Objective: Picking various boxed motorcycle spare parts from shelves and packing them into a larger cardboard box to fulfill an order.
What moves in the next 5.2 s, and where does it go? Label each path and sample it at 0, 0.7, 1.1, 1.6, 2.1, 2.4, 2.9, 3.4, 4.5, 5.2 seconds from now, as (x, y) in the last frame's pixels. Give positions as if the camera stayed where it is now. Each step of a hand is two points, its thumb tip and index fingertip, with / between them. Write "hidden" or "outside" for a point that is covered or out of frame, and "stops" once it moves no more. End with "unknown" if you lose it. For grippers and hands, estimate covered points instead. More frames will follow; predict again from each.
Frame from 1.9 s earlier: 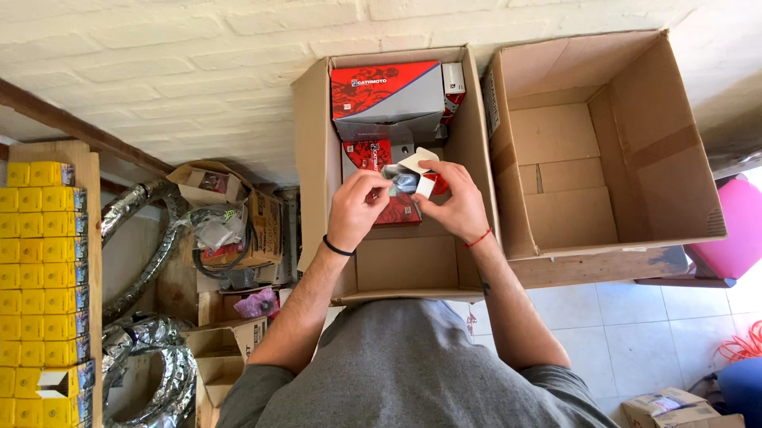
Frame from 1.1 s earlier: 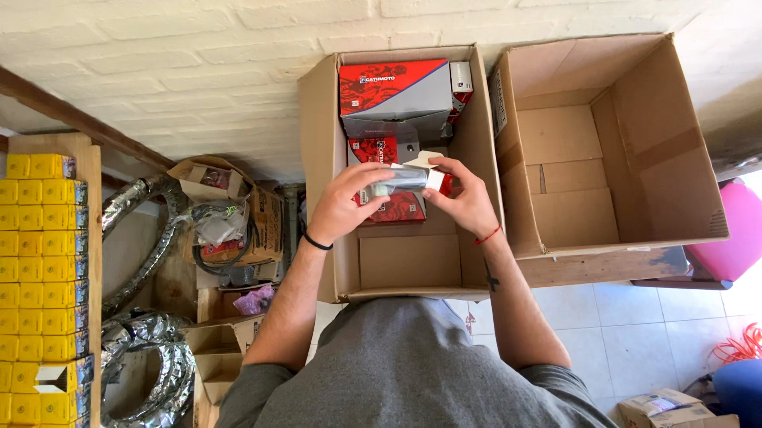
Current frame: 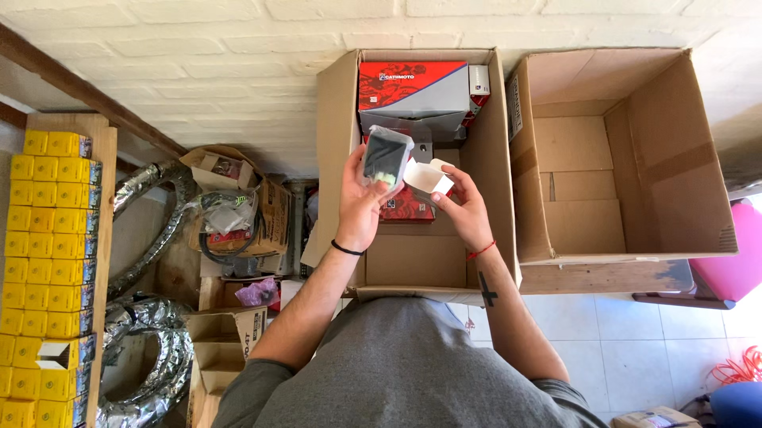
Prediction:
small red and grey parts box with white flaps: (431, 180) (445, 176) (447, 174) (449, 172) (432, 178) (426, 177) (419, 186) (414, 185) (415, 195) (418, 191)
black part in clear plastic bag: (385, 159) (404, 168) (412, 173) (420, 171) (417, 177) (424, 174) (421, 173) (414, 173) hidden hidden
left hand: (389, 183)/(363, 147) (395, 189)/(410, 185) (395, 179)/(415, 174) (401, 181)/(424, 176) (409, 182)/(416, 169) (426, 198)/(428, 182) (414, 195)/(405, 161) (412, 196)/(409, 167) (400, 183)/(401, 173) (403, 184)/(411, 181)
right hand: (431, 194)/(444, 165) (428, 197)/(451, 160) (427, 197)/(451, 159) (428, 193)/(452, 158) (421, 194)/(439, 161) (423, 191)/(435, 160) (441, 179)/(445, 150) (416, 198)/(426, 166) (413, 200)/(424, 169) (417, 194)/(433, 158)

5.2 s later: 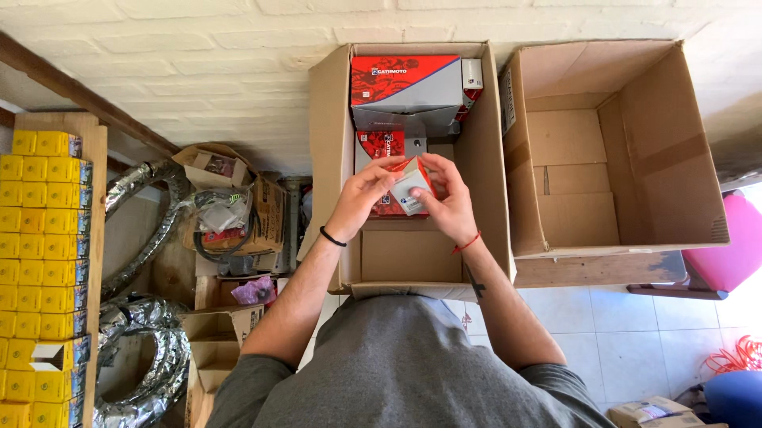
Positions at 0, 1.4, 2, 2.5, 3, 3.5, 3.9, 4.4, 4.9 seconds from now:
small red and grey parts box with white flaps: (411, 187) (394, 183) (395, 185) (415, 170) (391, 197) (425, 163) (429, 159) (416, 151) (415, 149)
left hand: (396, 179)/(404, 176) (347, 180)/(340, 154) (347, 180)/(353, 167) (347, 180)/(355, 174) stops
right hand: (410, 190)/(425, 153) (395, 188)/(404, 191) (398, 189)/(407, 185) (417, 175)/(426, 168) (393, 204)/(398, 196) (429, 164)/(435, 167) (425, 161)/(443, 162) (422, 156)/(430, 157) (423, 150)/(432, 152)

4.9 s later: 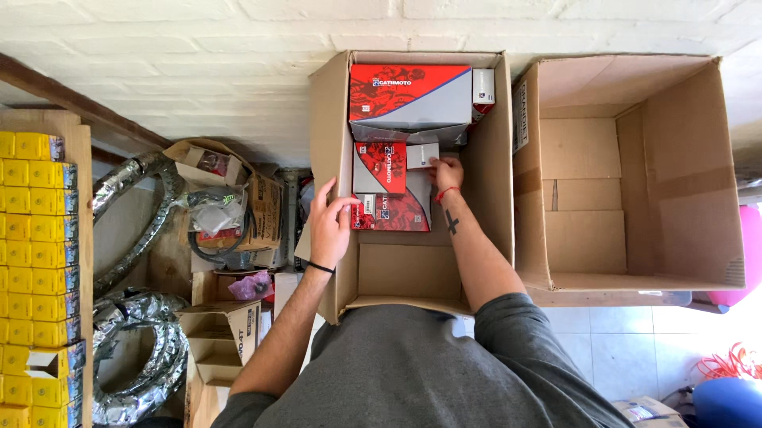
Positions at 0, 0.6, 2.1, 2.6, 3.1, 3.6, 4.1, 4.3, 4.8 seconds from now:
small red and grey parts box with white flaps: (421, 156) (421, 162) (418, 163) (418, 163) (418, 163) (418, 163) (418, 163) (418, 163) (428, 175)
left hand: (343, 207)/(358, 203) (343, 205)/(358, 203) (341, 203)/(347, 194) (286, 307)/(286, 299) outside (289, 425)/(291, 412) (388, 253)/(395, 244) (430, 207)/(430, 186) (437, 196)/(421, 173)
right hand: (430, 157)/(439, 158) (416, 166)/(429, 158) (496, 247)/(496, 235) (481, 255)/(477, 253) (375, 364)/(366, 368) (411, 327)/(401, 331) (495, 254)/(502, 238) (497, 245)/(499, 230) (505, 237)/(500, 230)

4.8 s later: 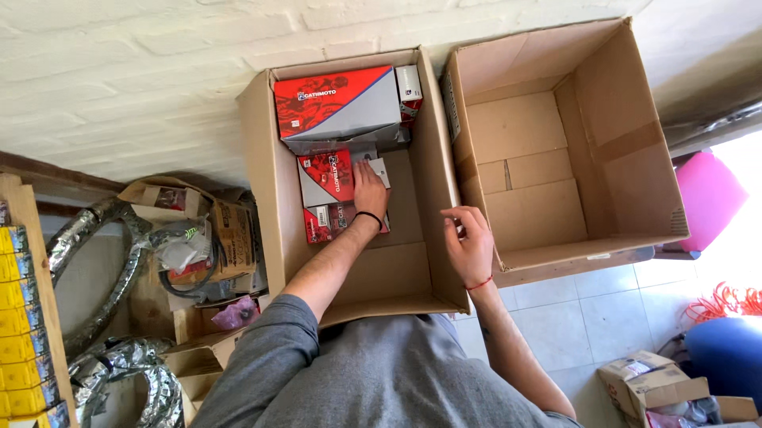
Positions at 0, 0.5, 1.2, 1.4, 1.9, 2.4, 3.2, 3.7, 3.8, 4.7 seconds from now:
small red and grey parts box with white flaps: (376, 171) (382, 172) (402, 163) (399, 168) (391, 162) stops
left hand: (391, 191)/(371, 171) (386, 191)/(379, 173) (320, 175)/(318, 153) (313, 190)/(312, 174) (309, 187)/(313, 182) (306, 184)/(310, 180) (308, 181)/(312, 180) (262, 187)/(267, 179) (260, 197)/(265, 191) (276, 224)/(279, 210)
right hand: (448, 221)/(442, 215) (399, 203)/(399, 195) (403, 161)/(406, 170) (398, 166)/(402, 175) (391, 167)/(397, 172) (384, 161)/(402, 165) (387, 161)/(401, 159) (431, 236)/(422, 231) (441, 255)/(435, 251) (300, 228)/(326, 213)

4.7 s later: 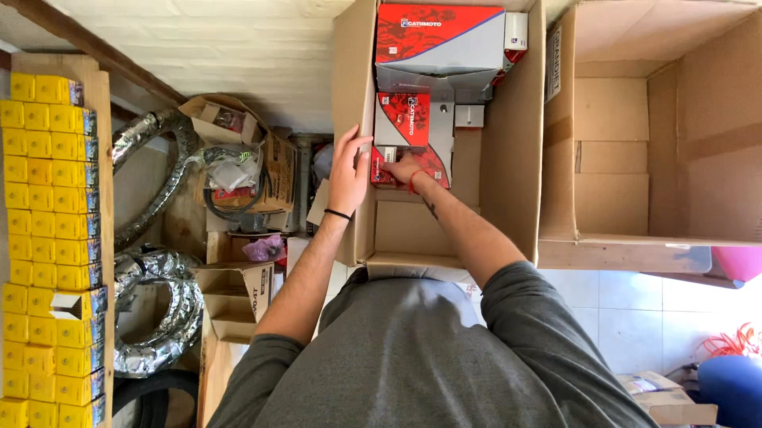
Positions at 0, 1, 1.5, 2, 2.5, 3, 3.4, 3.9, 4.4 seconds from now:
small flat red packet with white label: (383, 164) (473, 130) (465, 146) (460, 119) (439, 129) (443, 117) stops
left hand: (364, 152)/(372, 137) (365, 142)/(366, 116) (367, 145)/(376, 131) (366, 145)/(378, 135) (366, 145)/(378, 135) (364, 144)/(377, 135) (365, 140)/(372, 119) (367, 133)/(364, 114) (329, 282)/(323, 275)
right hand: (371, 168)/(395, 161) (472, 131)/(478, 140) (463, 146)/(462, 157) (462, 122)/(473, 125) (442, 123)/(445, 124) (458, 131)/(466, 110) (527, 134)/(516, 127) (525, 222)/(523, 214) (534, 225)/(530, 220)

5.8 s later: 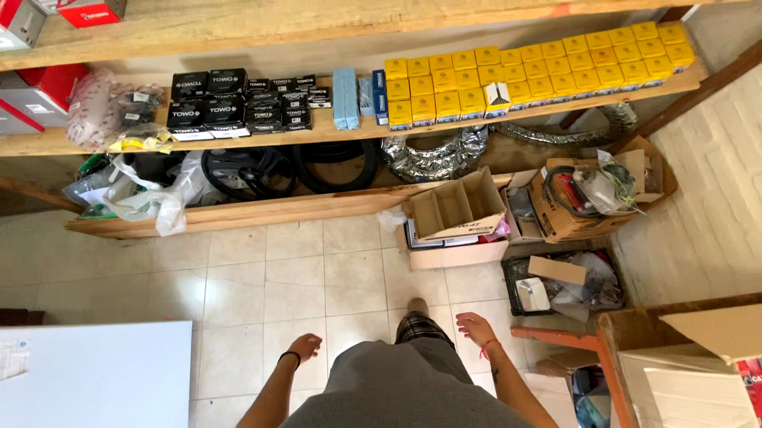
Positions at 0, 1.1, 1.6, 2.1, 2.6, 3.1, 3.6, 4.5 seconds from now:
red and grey Catimoto box with barcode label: hidden outside outside outside outside outside outside (404, 101)
left hand: (325, 336)/(328, 338) (315, 214)/(319, 220) (275, 168)/(282, 170) (289, 172)/(293, 178) (296, 165)/(299, 172) (318, 161)/(321, 165) (371, 84)/(382, 85) (391, 91)/(419, 69)
right hand: (459, 319)/(454, 316) (356, 68)/(347, 67) outside outside outside outside outside (416, 110)/(428, 107)

